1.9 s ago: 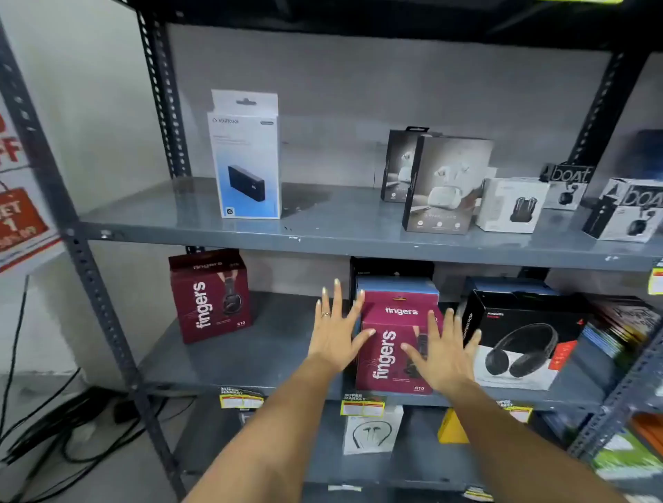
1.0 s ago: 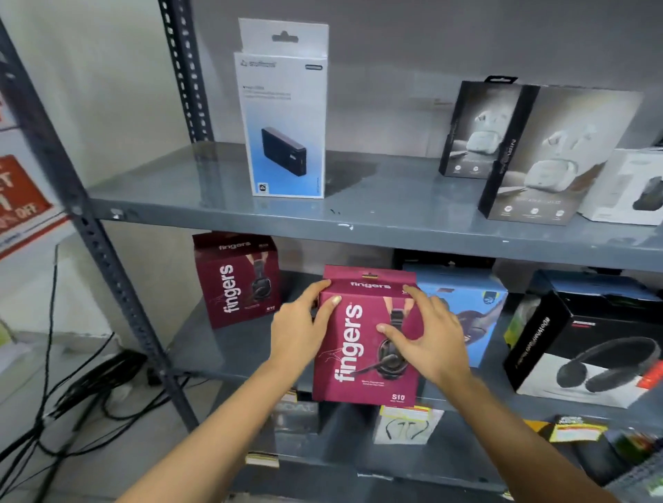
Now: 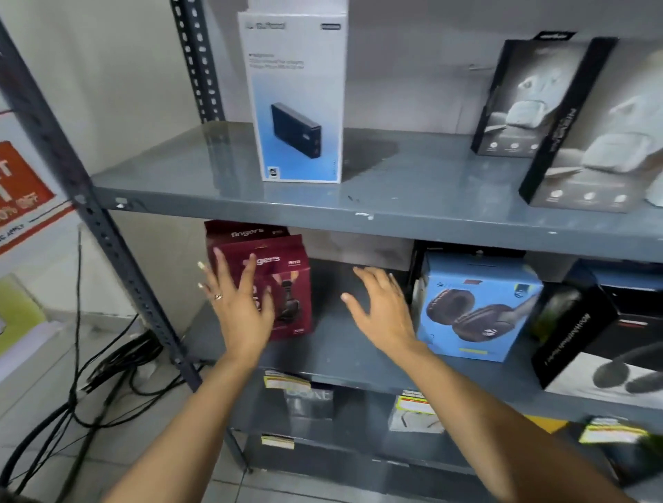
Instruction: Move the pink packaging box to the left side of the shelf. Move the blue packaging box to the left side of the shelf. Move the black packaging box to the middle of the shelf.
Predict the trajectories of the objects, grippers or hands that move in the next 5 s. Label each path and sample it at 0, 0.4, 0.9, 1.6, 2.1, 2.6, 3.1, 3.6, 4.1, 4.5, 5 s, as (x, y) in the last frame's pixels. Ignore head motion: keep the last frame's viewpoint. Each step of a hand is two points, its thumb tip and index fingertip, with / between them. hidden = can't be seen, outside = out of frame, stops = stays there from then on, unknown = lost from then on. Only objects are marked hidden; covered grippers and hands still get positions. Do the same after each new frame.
blue Zebronics headphone box: (474, 309) (488, 311) (483, 334) (363, 304) (358, 298) (347, 299) (347, 299) (347, 299) (347, 299) (347, 299) (356, 301)
black and white Rockerz headphone box: (606, 342) (606, 342) (606, 342) (606, 342) (606, 342) (606, 342) outside outside (514, 304) (497, 304) (521, 298)
left hand: (265, 290)/(253, 258) (447, 303)/(420, 267) (443, 279)/(418, 296) (336, 284)/(322, 286) (337, 282)/(325, 265) (595, 320)/(558, 281) (631, 326)/(583, 286) (547, 299)/(516, 272) (461, 289)/(439, 259) (420, 293)/(423, 267) (358, 297)/(339, 273)
right hand: (346, 294)/(358, 270) (491, 300)/(510, 276) (498, 292)/(511, 275) (396, 280)/(391, 264) (434, 283)/(426, 270) outside outside (621, 321)/outside (502, 282)/(551, 262) (489, 314)/(544, 284) (459, 375)/(465, 366)

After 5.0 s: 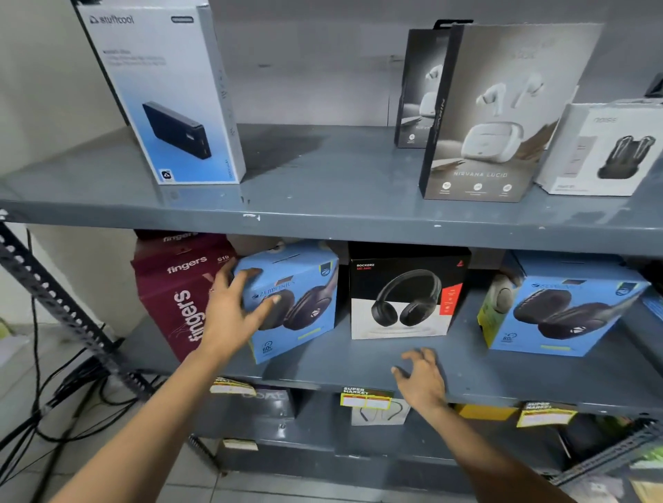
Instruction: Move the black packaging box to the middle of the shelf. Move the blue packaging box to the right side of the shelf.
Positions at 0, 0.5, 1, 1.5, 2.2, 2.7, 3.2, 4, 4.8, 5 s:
blue Zebronics headphone box: (290, 301) (290, 307) (264, 334) (364, 342) (572, 341) (568, 343) (569, 335) (579, 341) (588, 342) (586, 342)
left hand: (278, 298)/(261, 275) (277, 313)/(264, 285) (207, 279)/(204, 259) (325, 309)/(319, 282) (564, 341)/(528, 267) (568, 360)/(498, 290) (560, 354)/(533, 303) (587, 367)/(540, 309) (562, 366)/(498, 297) (489, 349)/(458, 304)
right hand: (395, 368)/(403, 359) (373, 369)/(391, 341) (300, 342)/(306, 313) (403, 361)/(407, 322) (628, 379)/(607, 338) (613, 371)/(595, 334) (616, 359)/(605, 329) (628, 368)/(608, 337) (643, 339)/outside (607, 329)/(629, 278)

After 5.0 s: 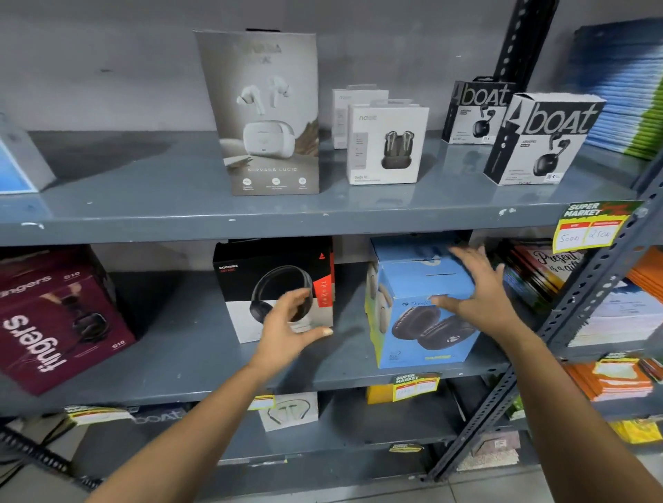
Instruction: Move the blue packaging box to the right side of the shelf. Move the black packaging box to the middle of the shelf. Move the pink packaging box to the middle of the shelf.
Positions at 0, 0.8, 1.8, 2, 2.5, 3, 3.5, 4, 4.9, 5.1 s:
pink Fingers headphone box: (60, 327) (60, 327) (60, 327) (60, 327) (60, 327) (60, 327) (60, 327) (101, 320) (141, 325) (170, 328)
pink Fingers headphone box: (21, 254) (21, 254) (21, 254) (21, 254) (21, 254) (21, 254) (21, 254) (31, 257) (88, 258) (126, 261)
black and white Rockerz headphone box: (275, 290) (277, 290) (290, 313) (290, 321) (293, 323) (288, 325) (292, 320) stops
black and white Rockerz headphone box: hidden (277, 229) (286, 248) (285, 254) (287, 256) (280, 254) stops
left hand: (334, 332)/(313, 294) (260, 314)/(246, 279) (260, 330)/(249, 300) (258, 340)/(248, 307) (259, 345)/(244, 308) (234, 355)/(229, 308) (26, 362)/outside (9, 356)/outside (53, 357)/(56, 322) (69, 362)/(87, 323)
right hand: (430, 300)/(447, 253) (298, 293)/(339, 259) (306, 315)/(330, 283) (307, 328)/(330, 292) (314, 333)/(334, 297) (296, 290)/(326, 247) (112, 323)/(145, 274) (65, 348)/(95, 295) (103, 348)/(113, 319) (126, 357)/(151, 321)

